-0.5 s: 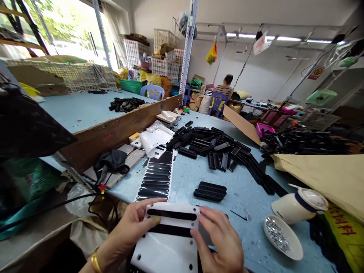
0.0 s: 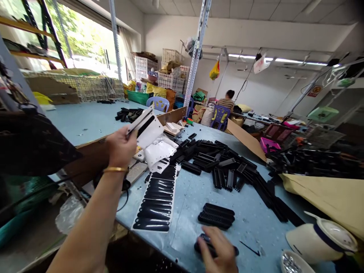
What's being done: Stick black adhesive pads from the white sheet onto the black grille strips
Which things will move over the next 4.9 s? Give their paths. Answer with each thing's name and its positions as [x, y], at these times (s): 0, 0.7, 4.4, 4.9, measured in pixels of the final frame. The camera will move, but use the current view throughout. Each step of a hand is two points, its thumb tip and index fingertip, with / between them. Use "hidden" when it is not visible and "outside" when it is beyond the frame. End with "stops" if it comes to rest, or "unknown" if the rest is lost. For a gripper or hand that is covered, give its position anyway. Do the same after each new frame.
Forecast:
white backing sheet with two black pads: [147, 129] [156, 147] stops
long sheet of black adhesive pads: [158, 199] [158, 208] hidden [176, 206]
left hand: [140, 132]/[138, 129] [151, 182]/[150, 177] unknown
right hand: [201, 239]/[200, 231] [156, 259]/[159, 246] [289, 252]/[290, 255] [174, 174]/[175, 174]

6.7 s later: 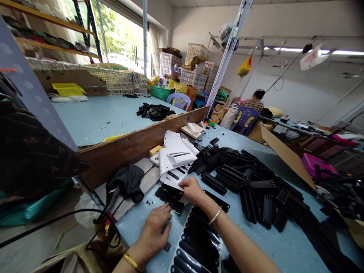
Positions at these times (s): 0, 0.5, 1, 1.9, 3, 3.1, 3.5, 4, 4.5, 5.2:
small black and white scrap sheet: [172, 197] [176, 200] [185, 194] [173, 196] [146, 245] [145, 245] [168, 213] [157, 233] [158, 234] [153, 233]
left hand: [166, 223]/[174, 218] [166, 221]/[175, 218] [151, 217]/[159, 204] [129, 264]/outside [123, 248]/[129, 244] [124, 251]/[129, 247] [127, 252]/[131, 248] [123, 253]/[130, 250] [126, 254]/[132, 249] [128, 257]/[130, 256]
right hand: [180, 190]/[177, 188] [176, 203]/[181, 197] [187, 193]/[187, 191] [169, 190]/[171, 189] [153, 240]/[153, 236] [152, 244]/[152, 240] [175, 213]/[174, 213] [164, 230]/[161, 230] [172, 233]/[167, 234] [164, 234]/[160, 235]

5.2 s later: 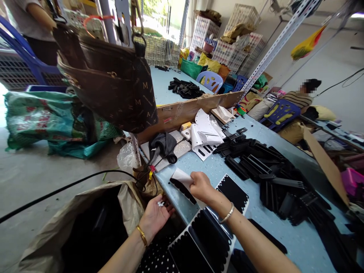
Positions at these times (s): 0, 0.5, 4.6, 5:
white backing sheet with two black pads: [206, 130] [206, 130] [212, 125] [208, 131]
small black and white scrap sheet: [184, 185] [192, 190] hidden hidden
left hand: [164, 195]/[167, 194] [161, 193]/[166, 192] [209, 122]/[208, 116] [206, 147]/[205, 142]
right hand: [194, 188]/[191, 188] [200, 194]/[197, 193] unknown

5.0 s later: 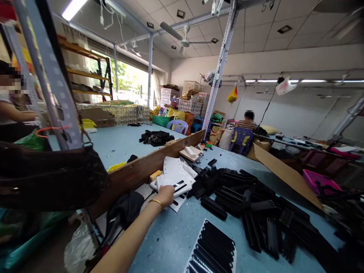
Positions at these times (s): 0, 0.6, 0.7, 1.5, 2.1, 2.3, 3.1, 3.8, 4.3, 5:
white backing sheet with two black pads: [175, 178] [177, 191] stops
long sheet of black adhesive pads: [209, 256] [209, 256] [209, 256] [209, 256] outside outside outside outside outside outside
left hand: [176, 197]/[175, 191] [157, 216]/[161, 208] [167, 226]/[170, 214] outside outside unknown

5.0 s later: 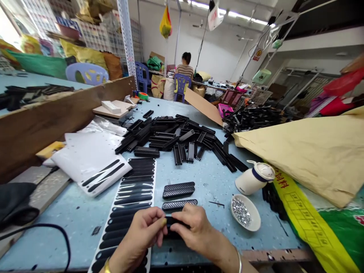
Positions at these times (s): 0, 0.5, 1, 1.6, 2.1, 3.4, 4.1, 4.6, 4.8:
black adhesive pad: [172, 221] [191, 198] [176, 203] [175, 204] [174, 204] [175, 205] [176, 205] [179, 205] [179, 204]
left hand: [172, 216]/[167, 223] [165, 204]/[163, 201] [164, 208]/[167, 203] [165, 207]/[167, 204] [164, 208]/[166, 204] [165, 201]/[165, 206] stops
right hand: [172, 224]/[171, 223] [197, 202]/[193, 198] [186, 203]/[181, 201] [184, 205]/[180, 203] [183, 206]/[179, 204] [182, 209]/[179, 204] [183, 209]/[181, 202] [203, 195]/[198, 192] [201, 205]/[199, 200]

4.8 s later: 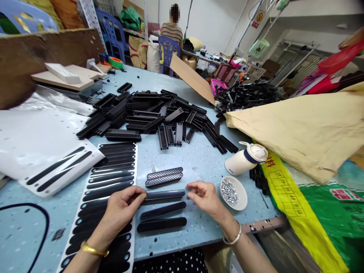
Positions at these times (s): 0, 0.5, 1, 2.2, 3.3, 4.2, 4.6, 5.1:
left hand: [147, 193]/[147, 196] [150, 199]/[152, 193] [150, 199]/[152, 194] [148, 200]/[152, 196] [148, 202]/[152, 197] [145, 205]/[153, 197] [149, 198]/[151, 203] [127, 204]/[137, 195]
right hand: [188, 193]/[186, 187] [181, 198]/[179, 190] [180, 196]/[180, 191] [181, 185]/[178, 191] [176, 193]/[175, 192] [177, 180]/[176, 192] [179, 193]/[180, 203] [185, 195]/[184, 195]

